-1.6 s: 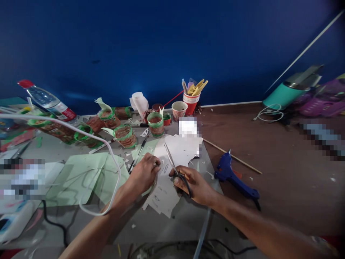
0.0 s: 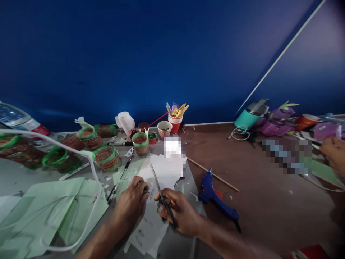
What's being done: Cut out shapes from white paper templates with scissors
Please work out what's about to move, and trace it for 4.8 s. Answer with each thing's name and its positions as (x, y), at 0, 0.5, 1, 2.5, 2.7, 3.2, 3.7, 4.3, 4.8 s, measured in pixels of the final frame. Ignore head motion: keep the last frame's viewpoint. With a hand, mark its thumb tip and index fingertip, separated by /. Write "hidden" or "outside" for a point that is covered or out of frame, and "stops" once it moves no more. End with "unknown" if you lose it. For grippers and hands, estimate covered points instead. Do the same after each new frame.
left hand: (145, 191)/(148, 189) (145, 192)/(150, 186) (144, 191)/(148, 190) (145, 193)/(150, 191) (144, 193)/(150, 187) (144, 193)/(150, 186) (145, 194)/(151, 188) (141, 185)/(139, 184) (144, 184)/(140, 183)
right hand: (155, 209)/(157, 202) (155, 210)/(157, 203) (156, 209)/(157, 203) (156, 210)/(157, 204) (155, 210)/(157, 204) (155, 211)/(157, 203) (155, 210)/(157, 202) (157, 205)/(158, 202) (155, 216)/(156, 210)

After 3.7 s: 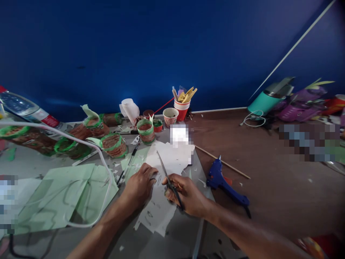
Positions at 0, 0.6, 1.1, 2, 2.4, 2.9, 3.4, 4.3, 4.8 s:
black-handled scissors: (168, 180) (169, 180) (166, 185) stops
left hand: (152, 179)/(158, 174) (148, 171)/(146, 169) (151, 169)/(146, 169) (155, 174)/(151, 172) (154, 173)/(150, 172) (152, 171)/(148, 169) (147, 168)/(144, 169) (149, 171)/(146, 172) (149, 171)/(146, 167)
right hand: (163, 193)/(164, 187) (165, 189)/(165, 186) (162, 199)/(164, 194) (162, 202)/(171, 199) (162, 200)/(166, 197) (163, 198)/(163, 192) stops

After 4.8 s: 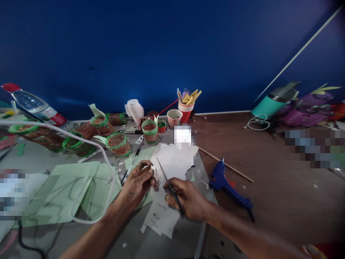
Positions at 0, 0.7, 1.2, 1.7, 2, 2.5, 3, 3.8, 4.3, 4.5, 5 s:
small white paper cutout: (153, 168) (153, 169) (154, 169) (156, 169) (156, 169) (154, 170) (158, 175) (160, 174) (160, 176) (159, 175) (157, 172)
left hand: (154, 170)/(151, 166) (153, 168)/(151, 172) (154, 168)/(151, 172) (158, 172)/(153, 167) (157, 171)/(154, 169) (156, 171)/(153, 174) (160, 177)/(159, 182) (162, 175)/(163, 185) (163, 176)/(161, 189) (161, 174)/(160, 187) (155, 171)/(154, 181)
right hand: (165, 197)/(166, 193) (164, 200)/(165, 195) (165, 203)/(167, 198) (165, 199)/(167, 197) (165, 199)/(167, 197) (164, 199)/(165, 196) (164, 199)/(166, 195) (163, 198)/(167, 197) (163, 200)/(171, 197) (165, 199)/(169, 197) (165, 201)/(167, 198)

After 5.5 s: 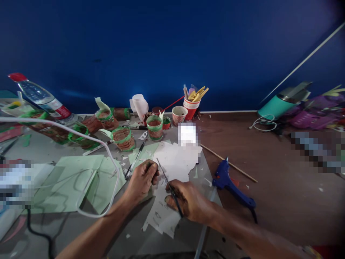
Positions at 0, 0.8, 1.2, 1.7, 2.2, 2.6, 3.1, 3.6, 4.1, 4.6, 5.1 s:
left hand: (158, 164)/(156, 174) (163, 167)/(158, 175) (161, 164)/(155, 174) (163, 169)/(158, 176) (160, 169)/(157, 173) (159, 167)/(156, 173) stops

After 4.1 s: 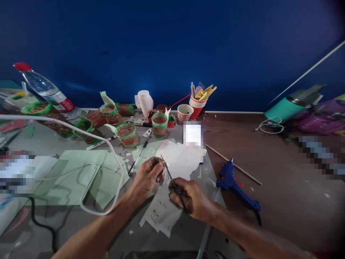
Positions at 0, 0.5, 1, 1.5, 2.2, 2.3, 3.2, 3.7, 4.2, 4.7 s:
black-handled scissors: (172, 182) (171, 184) (172, 182) (174, 179) (180, 176) (180, 175) (183, 175) (183, 174) (181, 176) (178, 179)
white paper template sheet: (169, 186) (169, 186) (169, 186) (169, 186) (169, 186) (169, 186) (170, 186) (172, 187) (175, 189) (173, 192)
small white paper cutout: (163, 163) (160, 163) (163, 164) (157, 159) (158, 157) (158, 157) hidden hidden (161, 158) (162, 160)
left hand: (165, 161)/(161, 172) (163, 165)/(158, 172) (165, 163)/(162, 172) (160, 162)/(156, 163) (159, 159)/(156, 164) (157, 159)/(156, 162) (163, 164)/(167, 159) (161, 163)/(164, 159) (164, 162)/(161, 154) (163, 162)/(154, 155)
right hand: (171, 195)/(172, 195) (171, 199)/(174, 197) (170, 195)/(171, 194) (170, 194)/(172, 191) (181, 186)/(177, 185) (181, 186)/(177, 185) (181, 185)/(178, 182) (181, 185)/(178, 182) (175, 190)/(177, 184) (173, 193)/(175, 187)

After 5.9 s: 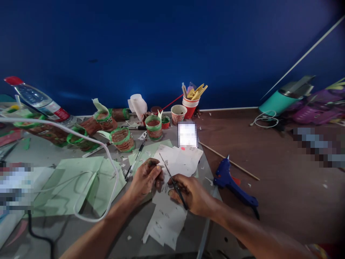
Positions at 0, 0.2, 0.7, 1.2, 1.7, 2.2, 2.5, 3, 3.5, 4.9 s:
left hand: (162, 166)/(159, 166) (162, 166)/(159, 170) (163, 168)/(159, 175) (160, 167)/(158, 173) (155, 162)/(156, 169) (157, 162)/(155, 169) (159, 162)/(156, 169) (160, 166)/(157, 161) (160, 170)/(155, 158) (163, 171)/(161, 177)

